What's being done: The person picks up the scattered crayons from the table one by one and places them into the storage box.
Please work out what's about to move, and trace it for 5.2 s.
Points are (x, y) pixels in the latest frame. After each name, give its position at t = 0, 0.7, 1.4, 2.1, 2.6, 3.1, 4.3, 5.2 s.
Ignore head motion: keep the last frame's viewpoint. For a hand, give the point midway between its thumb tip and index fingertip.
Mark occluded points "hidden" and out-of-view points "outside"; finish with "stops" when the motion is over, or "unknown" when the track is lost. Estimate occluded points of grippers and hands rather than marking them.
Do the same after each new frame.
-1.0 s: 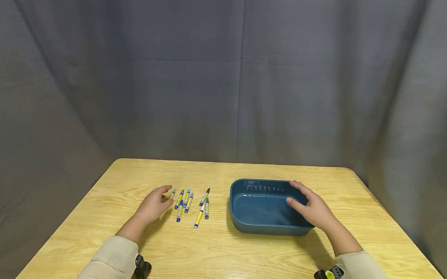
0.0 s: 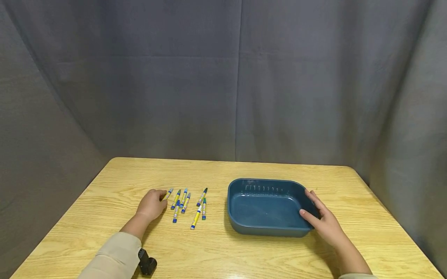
gray crayon with yellow wrapper: (168, 195) (196, 181) (249, 186) (280, 206) (284, 216) stops
left hand: (170, 193) (197, 180) (248, 184) (276, 203) (280, 212) (280, 212) (201, 178) (179, 193)

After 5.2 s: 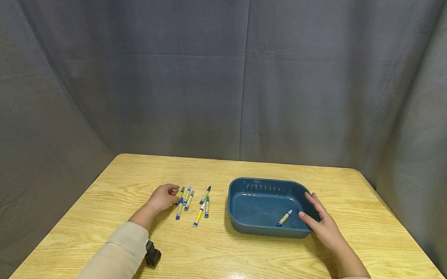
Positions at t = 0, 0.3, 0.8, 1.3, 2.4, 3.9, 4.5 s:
olive green crayon with yellow wrapper: (180, 195) (178, 195) (178, 195) (194, 186) (251, 186) (283, 212) (281, 214)
left hand: (183, 191) (181, 192) (182, 190) (196, 183) (250, 183) (279, 208) (275, 203)

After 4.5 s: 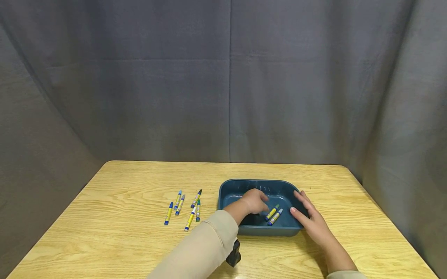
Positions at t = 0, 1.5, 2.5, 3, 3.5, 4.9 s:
blue crayon with yellow wrapper: (169, 214) (169, 214) (168, 213) (168, 211) (177, 200) (258, 194)
left hand: (266, 202) (185, 186) (176, 206) (173, 206) (182, 195) (258, 191)

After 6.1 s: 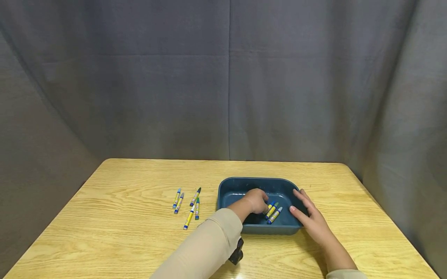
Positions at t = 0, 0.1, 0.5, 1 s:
left hand: (266, 202) (265, 200) (258, 193) (240, 178)

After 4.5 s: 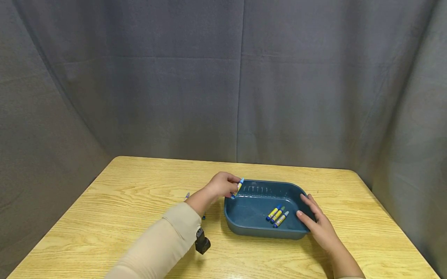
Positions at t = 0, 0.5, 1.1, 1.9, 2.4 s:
light blue crayon with yellow wrapper: (237, 188) (253, 199) (264, 213) stops
left hand: (239, 182) (254, 193) (264, 208) (263, 204) (249, 188)

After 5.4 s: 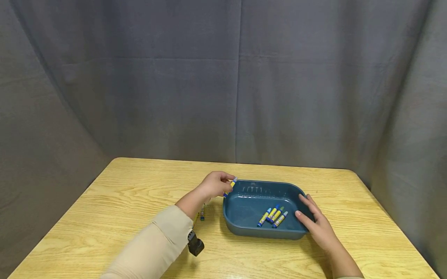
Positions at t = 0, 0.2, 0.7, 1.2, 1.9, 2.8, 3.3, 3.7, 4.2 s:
blue-gray crayon with yellow wrapper: (230, 187) (241, 189) (257, 203) (262, 211) (262, 215) stops
left hand: (233, 182) (243, 184) (258, 198) (261, 208) (263, 206) (228, 181) (209, 184) (206, 189) (207, 190)

